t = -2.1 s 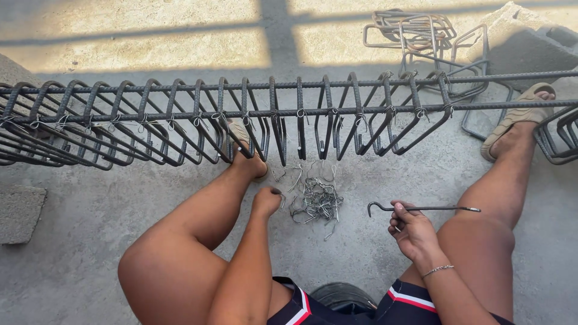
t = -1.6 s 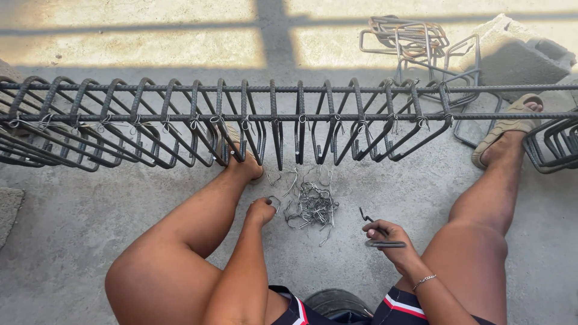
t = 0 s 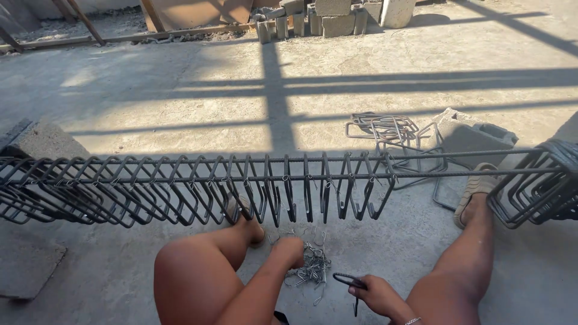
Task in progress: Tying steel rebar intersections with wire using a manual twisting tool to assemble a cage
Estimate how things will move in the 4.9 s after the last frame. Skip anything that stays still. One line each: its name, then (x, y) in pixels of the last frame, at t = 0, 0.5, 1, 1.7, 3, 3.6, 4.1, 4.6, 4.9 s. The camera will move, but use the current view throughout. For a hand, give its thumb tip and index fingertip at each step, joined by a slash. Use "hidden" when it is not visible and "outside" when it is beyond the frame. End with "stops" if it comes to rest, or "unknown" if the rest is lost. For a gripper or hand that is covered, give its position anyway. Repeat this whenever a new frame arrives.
steel rebar twisting hook: (352, 283) (359, 284) (366, 285) (379, 126) (357, 154) stops
thin bent tie wire: hidden hidden hidden hidden (337, 164) (355, 164) (359, 191) (348, 159) (347, 161)
left hand: (291, 263)/(292, 261) (337, 175)/(330, 174) (333, 194)/(351, 193) (306, 136)/(319, 121) (318, 183)/(334, 174) (341, 182)/(348, 194) (352, 219)/(344, 226) (336, 173)/(339, 191) (332, 174)/(338, 187)

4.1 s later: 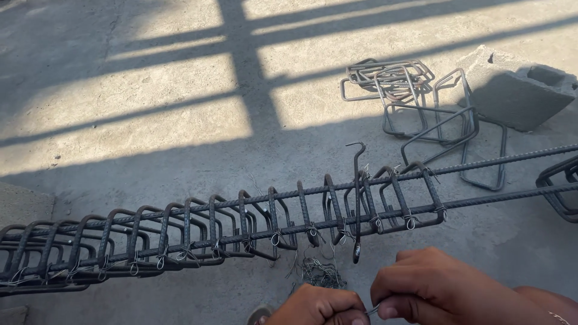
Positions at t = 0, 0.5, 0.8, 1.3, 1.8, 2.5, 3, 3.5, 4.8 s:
thin bent tie wire: (372, 310) (346, 265) (345, 263) (356, 276) (361, 271) (355, 252) (343, 227) (341, 248) (342, 261)
left hand: (362, 320)/outside (328, 272)/(338, 292) (323, 264)/(335, 277) (341, 287)/(343, 287) (345, 283)/(347, 280) (348, 260)/(357, 263) (332, 240)/(337, 241) (333, 249)/(328, 220) (330, 258)/(334, 234)
right hand: (380, 314)/(389, 315) (368, 246)/(359, 242) (364, 261)/(361, 252) (374, 278)/(380, 263) (376, 276)/(388, 268) (366, 264)/(360, 249) (367, 255)/(361, 249) (364, 265)/(360, 258) (352, 258)/(370, 268)

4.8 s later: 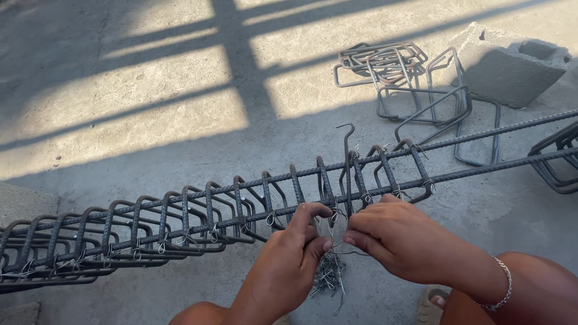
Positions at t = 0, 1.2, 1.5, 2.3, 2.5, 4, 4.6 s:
thin bent tie wire: (338, 244) (332, 207) (334, 219) (357, 220) (357, 221) (368, 229) (361, 233)
left hand: (325, 241)/(329, 218) (280, 213)/(288, 198) (327, 223)/(330, 211) (346, 248)/(360, 234) (346, 247)/(352, 233) (356, 253)/(369, 257) (350, 252)/(359, 252)
right hand: (347, 240)/(367, 249) (358, 222)/(351, 223) (337, 239)/(341, 234) (366, 210)/(356, 207) (368, 210)/(360, 211) (360, 223)/(346, 208) (352, 226)/(346, 222)

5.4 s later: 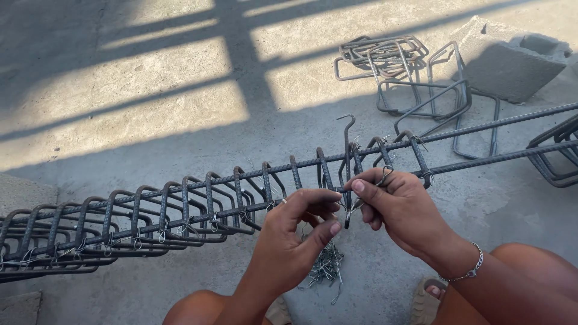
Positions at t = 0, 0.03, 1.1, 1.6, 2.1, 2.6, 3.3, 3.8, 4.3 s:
steel rebar twisting hook: (348, 170) (348, 170) (348, 170) (344, 166) (341, 180) (350, 178) (384, 180) (387, 166) (371, 176)
thin bent tie wire: (363, 194) (361, 196) (308, 179) (311, 180) (316, 158) (322, 162) (321, 150) (321, 149) (325, 144)
left hand: (339, 227)/(339, 200) (343, 228)/(343, 203) (302, 190)/(303, 187) (305, 179)/(308, 178) (306, 182)/(311, 184) (310, 184)/(310, 182) (305, 170)/(311, 169) (308, 171)/(315, 169) (310, 166)/(313, 163)
right hand: (358, 186)/(349, 189) (355, 189)/(347, 194) (343, 244)/(341, 205) (338, 243)/(342, 221) (343, 257)/(347, 232) (355, 241)/(353, 222) (416, 197)/(397, 170) (419, 176)/(391, 164) (396, 206)/(378, 182)

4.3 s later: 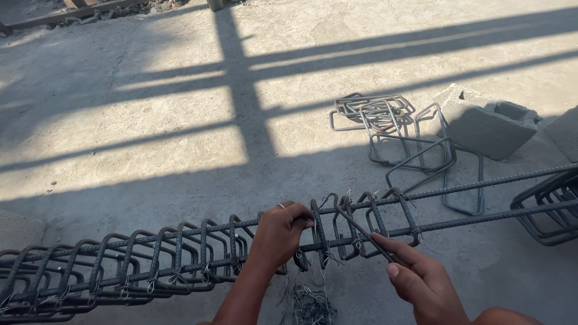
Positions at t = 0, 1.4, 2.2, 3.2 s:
steel rebar twisting hook: (368, 237) (330, 264) (320, 269) (318, 286)
left hand: (308, 222)/(312, 220) (332, 200)/(327, 201) (330, 208)/(318, 206) (298, 221)/(299, 197)
right hand: (394, 269)/(375, 241) (333, 320)/outside outside outside

